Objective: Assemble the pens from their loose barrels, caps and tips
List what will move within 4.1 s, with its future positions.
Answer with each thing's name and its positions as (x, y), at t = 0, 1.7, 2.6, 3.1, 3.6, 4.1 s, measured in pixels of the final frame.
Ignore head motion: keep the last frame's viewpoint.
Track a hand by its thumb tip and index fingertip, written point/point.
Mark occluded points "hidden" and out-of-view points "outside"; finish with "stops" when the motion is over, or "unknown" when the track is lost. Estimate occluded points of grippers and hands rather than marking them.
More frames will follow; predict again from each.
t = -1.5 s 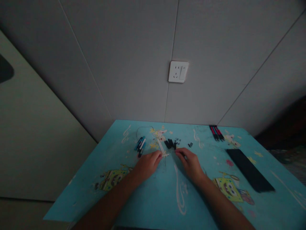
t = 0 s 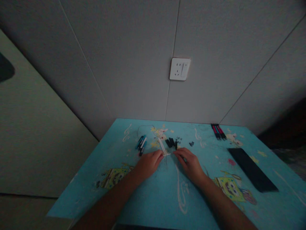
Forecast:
black pen grip section: (176, 145) (175, 145) (173, 151) (173, 152) (179, 148) (175, 151)
left hand: (163, 157)/(163, 158) (161, 157)/(168, 149) (162, 158)/(169, 151) (163, 159)/(170, 153) (162, 158)/(169, 152) (163, 158)/(167, 153)
right hand: (178, 156)/(173, 154) (178, 148)/(178, 148) (178, 153)/(173, 149) (175, 155)/(171, 155) (178, 150)/(178, 153) (174, 153)/(175, 157)

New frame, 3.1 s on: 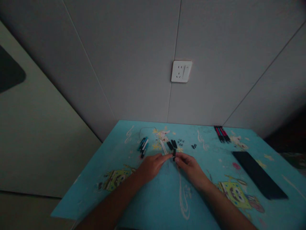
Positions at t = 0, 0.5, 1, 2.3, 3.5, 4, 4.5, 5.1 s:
red pen barrel: (165, 157) (164, 157) (163, 157) (161, 163) (164, 163) (165, 162) (165, 161) (161, 155)
black pen grip section: (174, 155) (180, 151) (177, 153) (168, 162) (170, 162) (170, 161) (171, 161) (166, 151)
left hand: (164, 162)/(171, 155) (163, 161)/(170, 154) (164, 160)/(169, 156) (167, 167)/(167, 162) (168, 166)/(170, 160) (167, 164)/(170, 159) (167, 163)/(169, 160) (162, 157)/(166, 148)
right hand: (176, 158)/(172, 157) (180, 153)/(180, 156) (176, 156)/(177, 160) (172, 164)/(171, 163) (174, 163)/(174, 165) (175, 162)/(175, 166) (174, 164)/(173, 162) (184, 147)/(183, 143)

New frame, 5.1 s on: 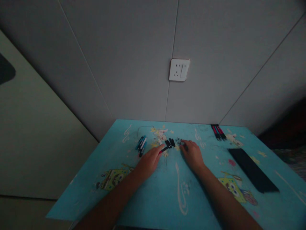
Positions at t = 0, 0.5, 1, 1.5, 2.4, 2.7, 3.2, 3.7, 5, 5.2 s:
red pen barrel: (160, 153) (162, 154) (162, 156) (161, 159) (163, 162) (163, 161) (164, 162) (164, 156) (164, 142) (162, 146)
black pen grip section: (165, 149) (166, 149) (169, 152) (168, 156) (171, 160) (170, 159) (170, 160) (172, 156) (170, 154) (165, 158)
small pen tip: (182, 142) (182, 144) (179, 148) (177, 151) (176, 159) (176, 157) (175, 159) (177, 156) hidden hidden
left hand: (161, 155)/(165, 147) (162, 161)/(168, 157) (162, 164)/(171, 159) (163, 167)/(168, 164) (165, 170)/(168, 167) (164, 169)/(168, 166) (164, 170)/(169, 167) (160, 158)/(162, 157) (161, 138)/(165, 137) (159, 139)/(159, 132)
right hand: (182, 146)/(181, 141) (183, 145)/(182, 145) (181, 149)/(180, 150) (180, 152)/(178, 152) (178, 154)/(179, 163) (177, 157)/(175, 155) (176, 159)/(173, 161) (177, 159)/(175, 158) (173, 158)/(172, 170) (173, 161)/(171, 172)

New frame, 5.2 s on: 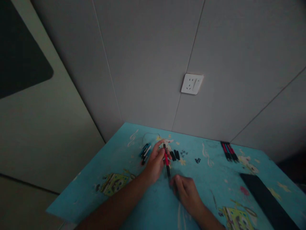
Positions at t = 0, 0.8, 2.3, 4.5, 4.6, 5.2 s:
red pen barrel: (166, 158) (161, 169) (174, 182) (236, 151) (239, 153) (239, 153)
black pen grip section: (168, 171) (163, 180) (168, 194) hidden hidden hidden
left hand: (165, 149)/(164, 141) (162, 149)/(167, 154) (168, 160)/(164, 170) (170, 156)/(171, 157) (162, 149)/(164, 150) (148, 152)/(145, 151)
right hand: (176, 176)/(173, 189) (179, 178)/(177, 186) (175, 182)/(177, 191) (236, 151)/(236, 156) (222, 153)/(222, 156) (188, 171)/(184, 171)

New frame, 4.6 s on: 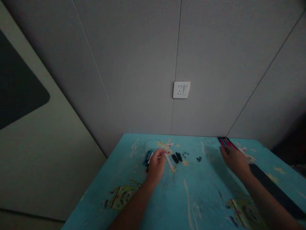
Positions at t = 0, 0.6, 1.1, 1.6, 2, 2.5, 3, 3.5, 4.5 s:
blue pen barrel: hidden hidden (152, 157) (175, 161) (185, 169) (198, 166) (198, 161) (195, 166) (207, 160)
white pen barrel with black end: (150, 158) (150, 158) (157, 156) (159, 160) stops
blue pen barrel with dark end: hidden hidden hidden hidden hidden (176, 172) (144, 151) (139, 157) (148, 157)
left hand: (165, 154)/(166, 154) (151, 159)/(148, 159) (156, 161)/(155, 162) (176, 165)/(176, 163) (184, 170)/(182, 167) (185, 171)/(186, 172) (148, 148)/(149, 148) (143, 156)/(144, 155) (178, 168)/(181, 167)
right hand: (220, 148)/(221, 151) (192, 171)/(189, 171) (191, 173)/(188, 174) (188, 176)/(184, 170) (190, 176)/(186, 174) (201, 170)/(200, 166) (198, 165)/(198, 154) (195, 170)/(193, 159) (208, 158)/(205, 155)

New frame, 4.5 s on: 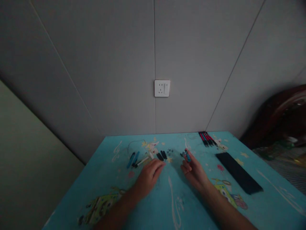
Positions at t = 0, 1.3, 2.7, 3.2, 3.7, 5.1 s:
blue pen barrel: (187, 155) (167, 171) (139, 153) (146, 156) (148, 159) (155, 170)
thin white ink refill: (152, 159) (152, 159) (153, 159) (155, 160) (154, 158) (162, 165)
left hand: (161, 167)/(164, 166) (161, 174)/(160, 173) (141, 154)/(143, 151) (147, 159)/(147, 154) (152, 164)/(155, 161) (160, 170)/(162, 167)
right hand: (188, 153)/(186, 151) (171, 171)/(170, 173) (157, 169)/(158, 168) (162, 167)/(163, 168) (163, 164)/(162, 168) (164, 163)/(161, 166)

